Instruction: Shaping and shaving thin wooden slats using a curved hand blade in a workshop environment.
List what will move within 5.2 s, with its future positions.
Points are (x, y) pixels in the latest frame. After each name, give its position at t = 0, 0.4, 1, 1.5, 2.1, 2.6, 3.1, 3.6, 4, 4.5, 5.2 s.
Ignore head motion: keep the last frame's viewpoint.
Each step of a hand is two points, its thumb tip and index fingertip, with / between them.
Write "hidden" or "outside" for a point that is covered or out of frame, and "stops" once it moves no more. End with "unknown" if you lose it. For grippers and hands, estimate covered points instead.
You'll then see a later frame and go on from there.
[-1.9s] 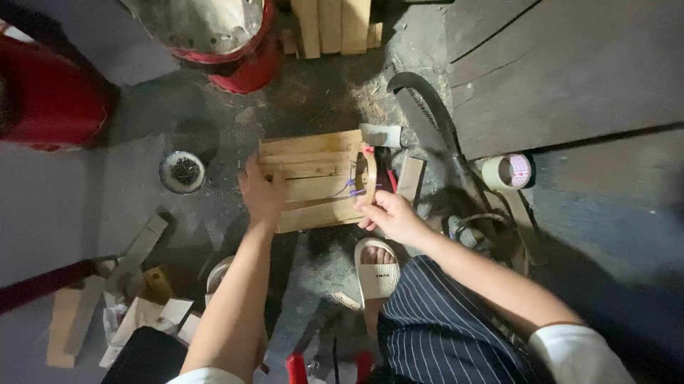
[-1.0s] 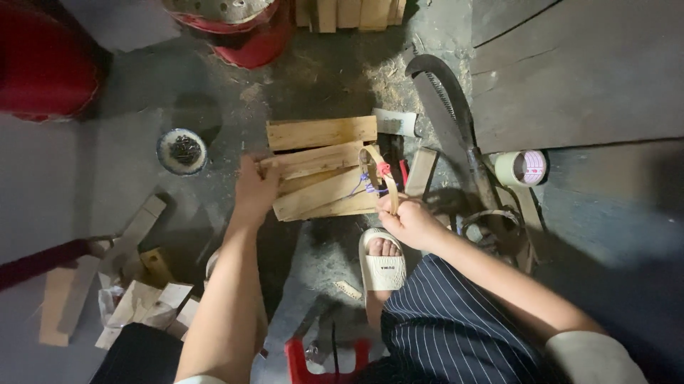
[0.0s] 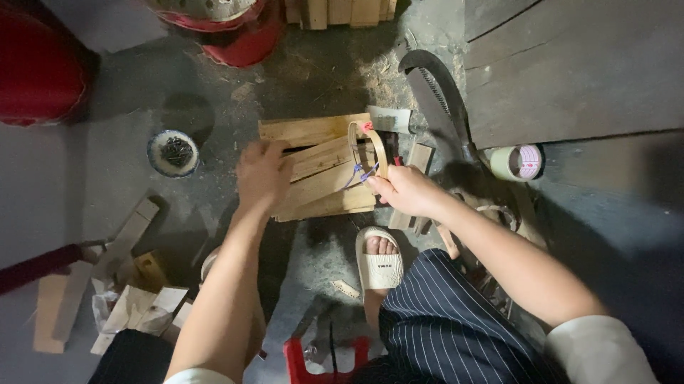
bamboo hoop with attached wooden slats: (331, 167) (333, 166) (327, 158) (323, 153) (321, 148) (320, 148) (319, 147) (318, 150) (318, 151) (320, 157) (318, 150)
single flat wooden slat: (414, 171) (414, 171) (414, 171) (414, 171) (419, 175) (402, 214) (345, 189) (330, 188) (325, 187) (330, 186) (327, 178)
left hand: (290, 162)/(285, 146) (332, 201)/(318, 156) (313, 171)/(306, 148) (345, 199)/(358, 171) (326, 200)/(333, 172) (328, 181)/(322, 165) (327, 209)/(333, 180) (315, 212)/(320, 183) (313, 202)/(309, 184) (324, 204)/(324, 176) (321, 192)/(321, 174)
right hand: (369, 183)/(382, 199) (371, 185)/(378, 194) (365, 205)/(364, 203) (383, 193)/(386, 186) (398, 214)/(415, 207) (434, 236)/(422, 210) (389, 192)/(392, 186) (377, 162)/(377, 169) (378, 177)/(373, 181) (375, 205)/(371, 209) (374, 199)/(371, 188)

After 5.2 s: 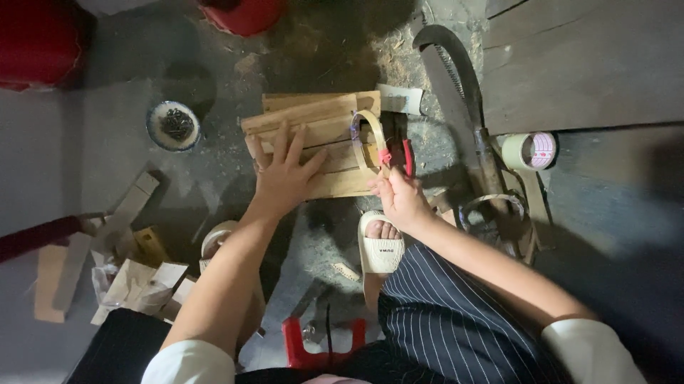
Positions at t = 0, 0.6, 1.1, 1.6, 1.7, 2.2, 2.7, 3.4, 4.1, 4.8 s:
single flat wooden slat: (328, 159) (314, 164) (316, 169) (305, 167) stops
left hand: (322, 174)/(322, 155) (277, 149)/(221, 136) (277, 156)/(238, 132) (168, 168)/(166, 164) (152, 163)/(150, 160) (186, 140)/(179, 128) (160, 129)/(162, 131) (167, 121)/(171, 119) (171, 126)/(169, 122) (257, 156)/(260, 146)
right hand: (376, 183)/(373, 172) (372, 184)/(373, 184) (372, 184)/(376, 188) (373, 181)/(376, 187) (373, 180)/(376, 187) (375, 182)/(375, 180) (378, 181)/(372, 172) (379, 179)/(374, 184) (375, 182)/(373, 179) (374, 183)/(375, 185)

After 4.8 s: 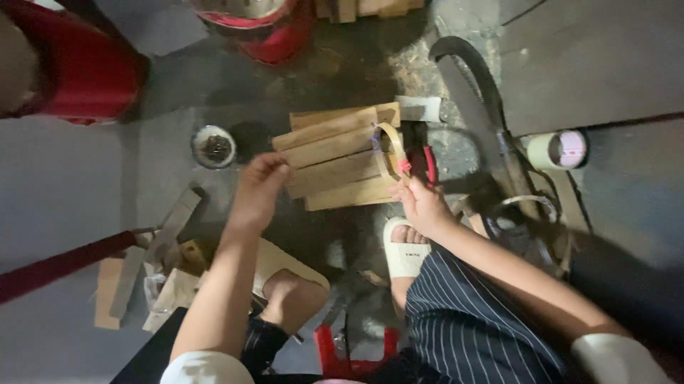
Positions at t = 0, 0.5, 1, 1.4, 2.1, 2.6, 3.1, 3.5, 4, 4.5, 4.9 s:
single flat wooden slat: (337, 174) (337, 174) (333, 186) (333, 179) (335, 179) (334, 180) (333, 180) (326, 180) (322, 182) (322, 183) (327, 183)
claw hammer with wooden handle: (474, 221) (474, 221) (474, 221) (474, 221) (474, 221) (474, 221) (477, 221) (479, 218) (472, 179) (434, 175) (433, 177)
left hand: (285, 169)/(288, 160) (366, 168)/(367, 163) (382, 161)/(382, 156) (377, 162)/(378, 156) (382, 162)/(382, 157) (381, 164)/(382, 156) (379, 162)/(382, 157) (381, 163)/(380, 161) (379, 166)/(378, 160) (381, 165)/(378, 163) (384, 158)/(388, 163)
right hand: (395, 190)/(397, 191) (399, 186)/(398, 189) (398, 187)/(396, 190) (398, 188)/(397, 187) (399, 189)/(396, 185) (407, 191)/(405, 186) (477, 239)/(484, 236) (481, 243)/(485, 239) (465, 192)/(465, 202) (435, 190)/(431, 189) (427, 187)/(426, 186)

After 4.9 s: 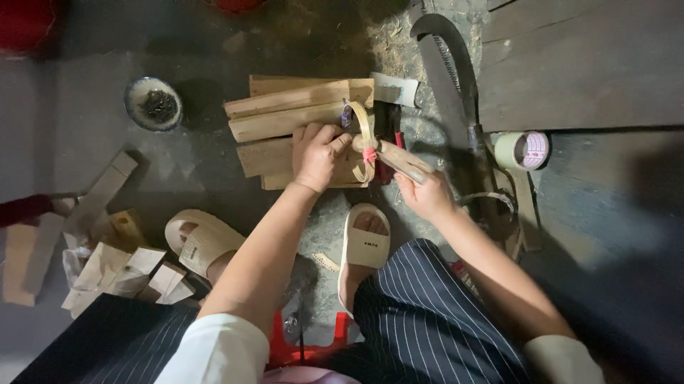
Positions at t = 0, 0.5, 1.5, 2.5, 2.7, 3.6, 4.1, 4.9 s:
left hand: (350, 136)/(353, 142) (346, 145)/(343, 145) (347, 145)/(344, 143) (346, 144)/(340, 147) (343, 143)/(339, 147) stops
right hand: (393, 173)/(392, 171) (395, 178)/(397, 176) (379, 171)/(388, 172) (394, 167)/(396, 168) (399, 171)/(400, 171) (392, 171)/(385, 158) (394, 168)/(383, 157) (401, 179)/(396, 166)

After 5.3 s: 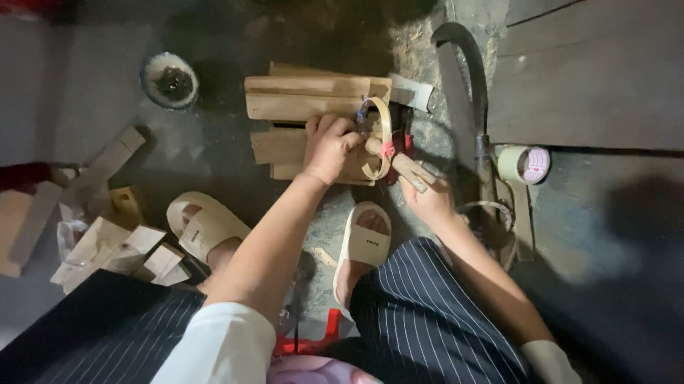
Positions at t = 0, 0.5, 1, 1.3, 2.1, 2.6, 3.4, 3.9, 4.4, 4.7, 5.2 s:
claw hammer with wooden handle: (406, 167) (423, 169) (425, 167) (419, 166) (422, 171) (413, 166) (418, 167) (412, 161) (412, 163) (422, 168) (416, 164)

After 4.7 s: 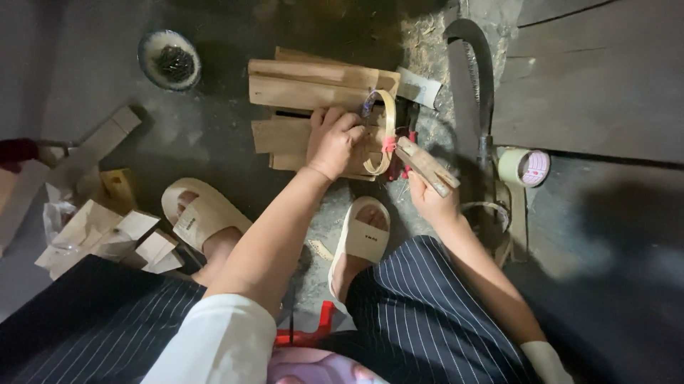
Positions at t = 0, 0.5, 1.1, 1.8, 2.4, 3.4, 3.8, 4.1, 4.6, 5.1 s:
bamboo hoop with attached wooden slats: (324, 95) (323, 96) (324, 97) (322, 96) (328, 95) (338, 110) (335, 119) (331, 132) (323, 133) (324, 133)
single flat wooden slat: (293, 137) (292, 138) (292, 138) (327, 131) (323, 128) (328, 146) (334, 157) (348, 163) stops
claw hammer with wooden handle: (426, 166) (419, 162) (428, 166) (444, 173) (433, 182) (476, 170) stops
left hand: (362, 131)/(362, 132) (364, 134)/(363, 133) (360, 131)/(360, 133) (321, 152)/(328, 128) (307, 130)/(307, 101) (281, 117)/(258, 96) (281, 145)/(257, 130) (298, 171)/(279, 166) (293, 181)/(271, 175) (282, 168)/(270, 165)
right hand: (412, 168)/(410, 155) (404, 171)/(409, 162) (404, 162)/(400, 144) (437, 189)/(445, 191) (433, 200)/(443, 195) (383, 164)/(384, 166) (393, 156)/(395, 159) (401, 145)/(399, 140) (401, 137)/(398, 127) (398, 134)/(396, 126)

